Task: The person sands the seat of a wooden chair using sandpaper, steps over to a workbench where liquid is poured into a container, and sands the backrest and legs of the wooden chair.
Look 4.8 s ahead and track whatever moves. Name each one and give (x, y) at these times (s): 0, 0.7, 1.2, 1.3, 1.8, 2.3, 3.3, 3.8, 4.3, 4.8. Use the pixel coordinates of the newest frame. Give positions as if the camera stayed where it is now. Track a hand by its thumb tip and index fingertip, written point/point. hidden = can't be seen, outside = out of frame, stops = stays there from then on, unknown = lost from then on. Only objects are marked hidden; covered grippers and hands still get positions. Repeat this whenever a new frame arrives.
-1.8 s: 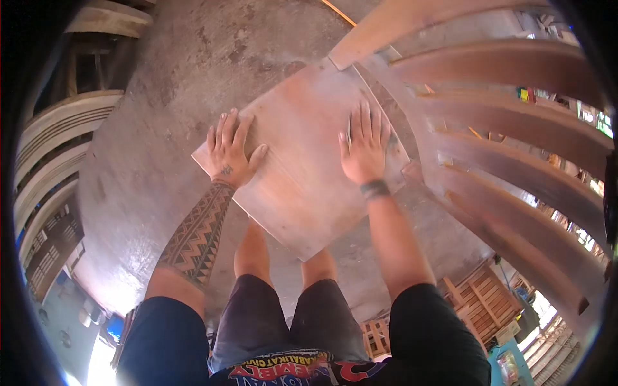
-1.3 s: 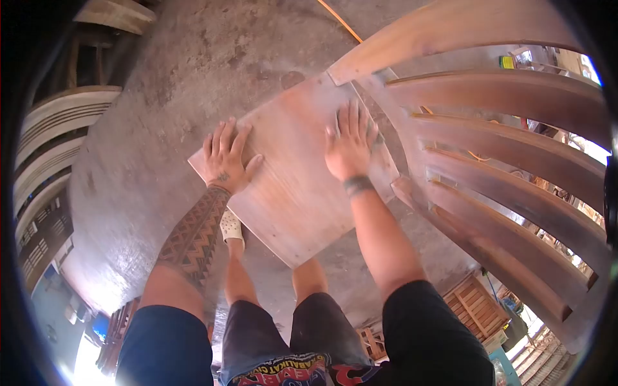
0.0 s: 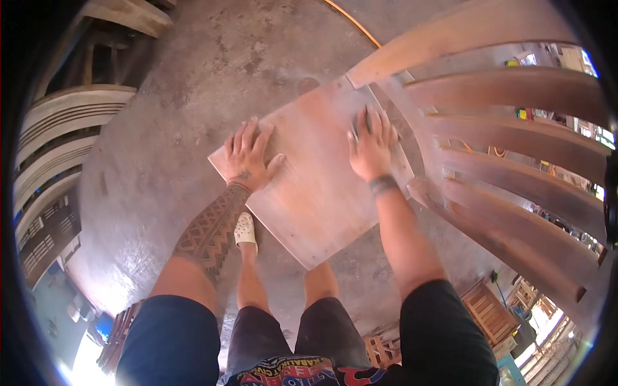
gray sandpaper sheet with yellow backing: (368, 126) (377, 151) (387, 156) (392, 168) (394, 147) (369, 151) (362, 189) (353, 165) (377, 203) (350, 224)
right hand: (352, 136)/(361, 111) (358, 155)/(371, 131) (364, 154)/(379, 132) (371, 172)/(387, 152) (374, 142)/(394, 126) (346, 157)/(357, 130) (336, 183)/(355, 160) (321, 152)/(336, 129) (353, 198)/(370, 178) (330, 239)/(326, 216)

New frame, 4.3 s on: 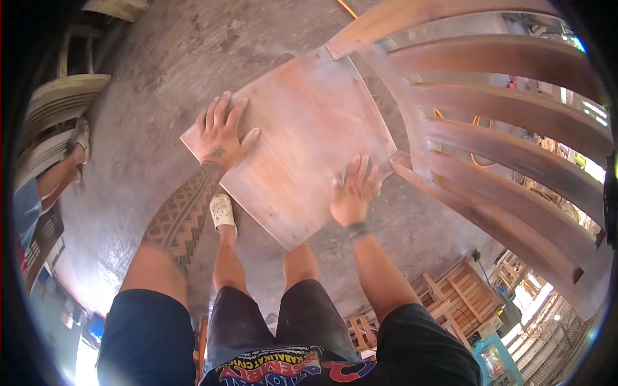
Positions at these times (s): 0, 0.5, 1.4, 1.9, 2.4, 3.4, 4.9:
gray sandpaper sheet with yellow backing: (358, 179) (330, 201) (265, 103) (239, 99) (225, 113) (215, 125) (196, 134)
right hand: (333, 174)/(350, 153) (310, 218)/(305, 193) (238, 121)/(235, 90) (211, 121)/(211, 94) (201, 133)/(198, 101) (198, 148)/(187, 125) (176, 156)/(170, 127)

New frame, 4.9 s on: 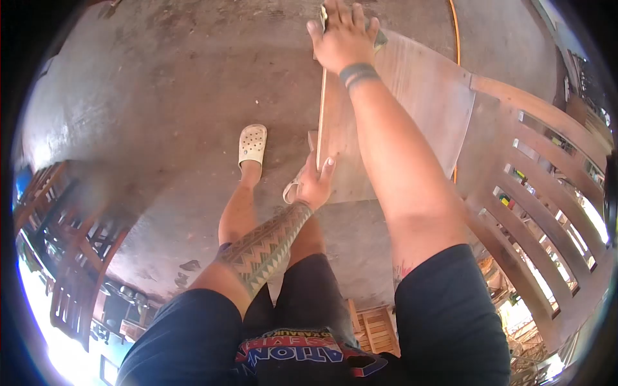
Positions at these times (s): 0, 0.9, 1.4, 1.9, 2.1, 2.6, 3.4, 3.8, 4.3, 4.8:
gray sandpaper sheet with yellow backing: (351, 27) (330, 161) (381, 129) (391, 119) (378, 29) (398, 25) (429, 155) (440, 81) (415, 96) (333, 248)
left hand: (331, 159)/(320, 150) (382, 75)/(393, 46) (388, 73)/(401, 42) outside outside/(314, 1) (339, 4)/(330, 10) (336, 11)/(333, 15) (342, 14)/(337, 21) (362, 13)/(354, 3) (386, 148)/(424, 131)
right hand: (311, 23)/outside (302, 165)/(314, 139) (351, 120)/(374, 99) (358, 114)/(382, 90) (359, 30)/(366, 10) (378, 19)/(382, 10) (408, 141)/(430, 134) (415, 58)/(444, 64) (393, 86)/(418, 83) (330, 251)/(321, 241)

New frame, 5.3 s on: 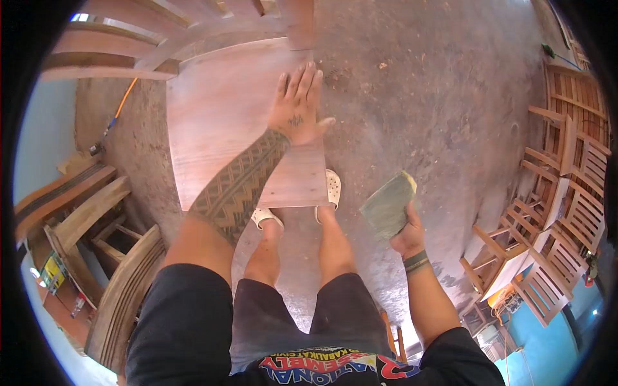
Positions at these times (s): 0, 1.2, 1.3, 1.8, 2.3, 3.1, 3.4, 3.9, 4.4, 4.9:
gray sandpaper sheet with yellow backing: (388, 205) (299, 72) (274, 64) (289, 68) (283, 69) (250, 58) (191, 70) (399, 173) (149, 276) (99, 285)
left hand: (331, 117)/(318, 71) (207, 140)/(187, 114) (205, 137)/(185, 111) (205, 137)/(186, 112) (208, 135)/(190, 111) (206, 137)/(189, 112) (206, 140)/(186, 114) (196, 209)/(175, 190) (221, 320)/(223, 314) (109, 296)/(114, 287)
right hand: (411, 201)/(395, 191) (294, 92)/(283, 69) (280, 85)/(264, 66) (300, 86)/(276, 71) (295, 86)/(264, 74) (261, 80)/(242, 59) (199, 90)/(182, 77) (353, 169)/(360, 149) (140, 285)/(153, 263) (88, 290)/(98, 280)

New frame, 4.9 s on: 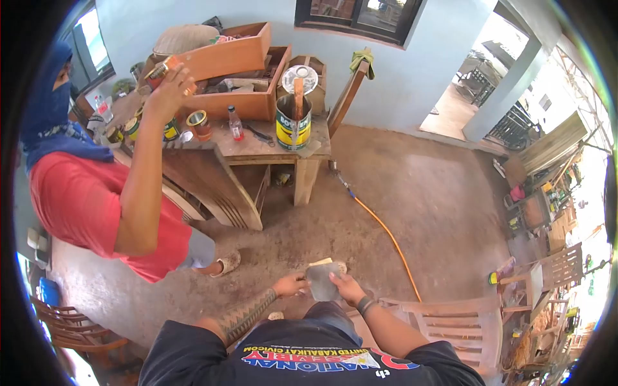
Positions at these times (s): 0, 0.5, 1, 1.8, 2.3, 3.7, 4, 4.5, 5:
gray sandpaper sheet with yellow backing: (324, 280) (325, 232) (318, 217) (341, 161) (332, 148) (324, 149) (322, 160) (262, 106) (263, 110)
small worn brownish sandpaper piece: (309, 150) (309, 150) hidden hidden hidden (343, 150) (387, 156) (383, 169) (348, 202)
left hand: (310, 283)/(310, 283) (316, 217)/(316, 214) (322, 145)/(323, 140) (337, 100)/(340, 96) (326, 93)/(331, 86) (312, 81)/(311, 80) (311, 78)/(311, 79) (305, 82)/(307, 79) (345, 209)/(347, 209)
right hand: (330, 274)/(328, 278) (349, 202)/(345, 209) (308, 150)/(306, 156) (306, 146)/(307, 151) (304, 153)/(301, 158) (353, 158)/(355, 161) (396, 167)/(398, 168) (389, 170)/(386, 171) (358, 204)/(361, 209)

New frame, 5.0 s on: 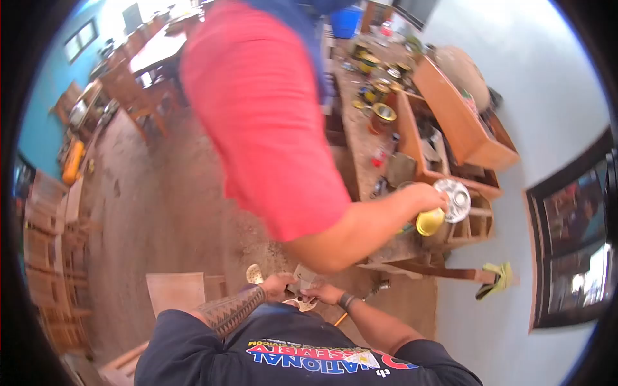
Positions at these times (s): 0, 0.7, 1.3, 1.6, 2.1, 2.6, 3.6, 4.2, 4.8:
small worn brownish sandpaper piece: (305, 280) (156, 247) (95, 279) (105, 288) (125, 309) (175, 323) (186, 336) (193, 340) (170, 334)
left hand: (296, 276)/(300, 280) (151, 263)/(152, 265) (97, 284)/(98, 287) (104, 296)/(105, 295) (168, 326)/(171, 322) (202, 307)/(214, 308) (200, 307)/(211, 304) stops
right hand: (301, 291)/(300, 297) (155, 247)/(156, 252) (94, 264)/(89, 261) (101, 284)/(100, 290) (120, 316)/(127, 319) (178, 313)/(183, 322) (193, 335)/(194, 344) (195, 337)/(197, 341) (177, 331)/(179, 339)

